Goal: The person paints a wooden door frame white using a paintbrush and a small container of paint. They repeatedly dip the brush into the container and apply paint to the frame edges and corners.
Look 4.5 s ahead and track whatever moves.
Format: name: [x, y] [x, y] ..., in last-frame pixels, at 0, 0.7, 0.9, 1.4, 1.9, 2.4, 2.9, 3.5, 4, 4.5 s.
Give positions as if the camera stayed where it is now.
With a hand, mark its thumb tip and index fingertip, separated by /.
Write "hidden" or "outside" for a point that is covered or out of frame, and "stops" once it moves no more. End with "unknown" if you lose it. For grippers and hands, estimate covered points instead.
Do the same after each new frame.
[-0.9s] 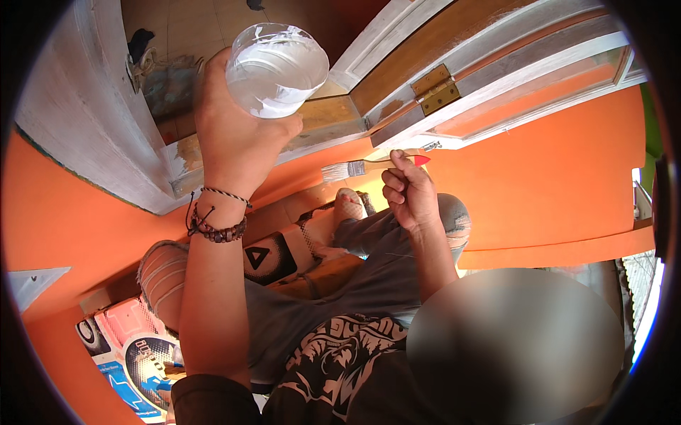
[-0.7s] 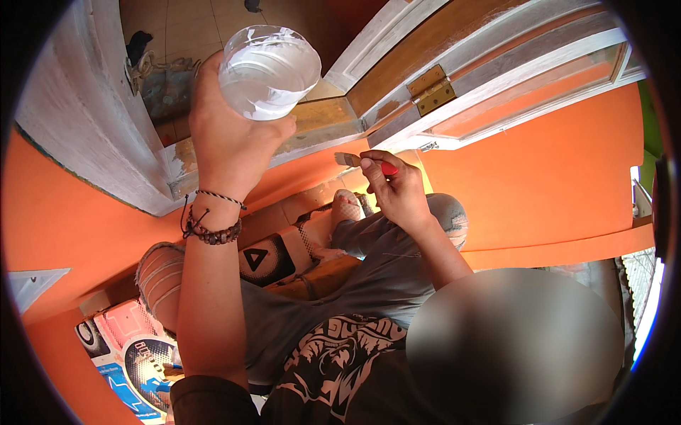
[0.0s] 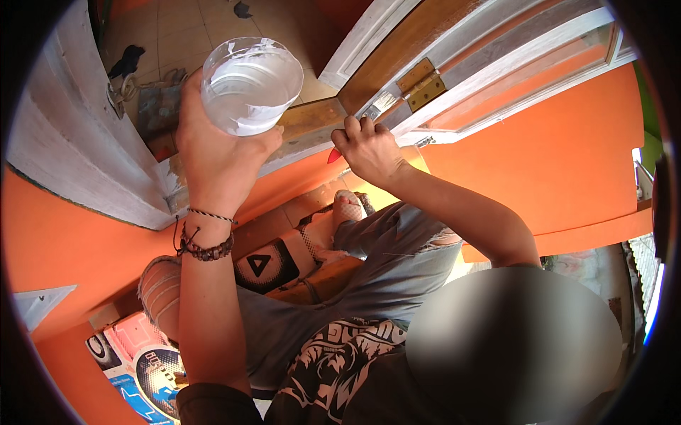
paintbrush with red-tipped handle: [360, 125] [344, 137] [359, 121] [385, 113] [366, 104] [365, 118] [366, 114] [350, 139] [347, 138] [340, 136]
right hand: [350, 147]/[346, 136] [336, 143]/[336, 134] [351, 128]/[354, 119] [375, 114]/[379, 112] [358, 99]/[369, 99] [346, 135]/[358, 124] [343, 131]/[354, 120] [331, 153]/[344, 140] [330, 153]/[340, 139] [330, 143]/[332, 136]

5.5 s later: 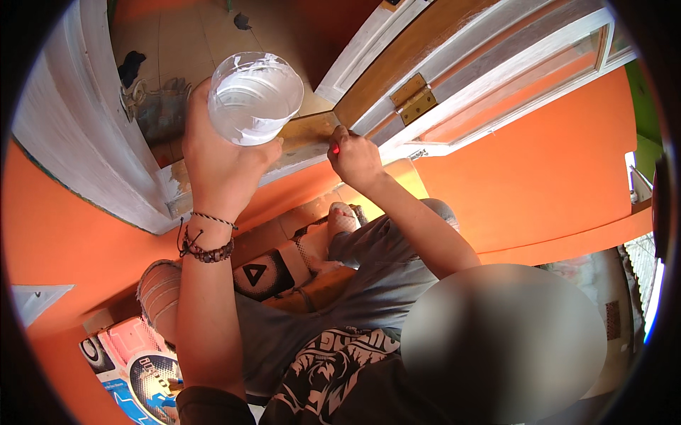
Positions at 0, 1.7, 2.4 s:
clear plastic cup of white paint: [255, 98] [261, 111] [257, 111]
paintbrush with red-tipped handle: [343, 141] [359, 124] [363, 119]
left hand: [272, 137]/[229, 81] [278, 133]/[231, 72] [274, 127]/[232, 66]
right hand: [333, 146]/[337, 138] [356, 125]/[358, 119] [359, 117]/[361, 112]

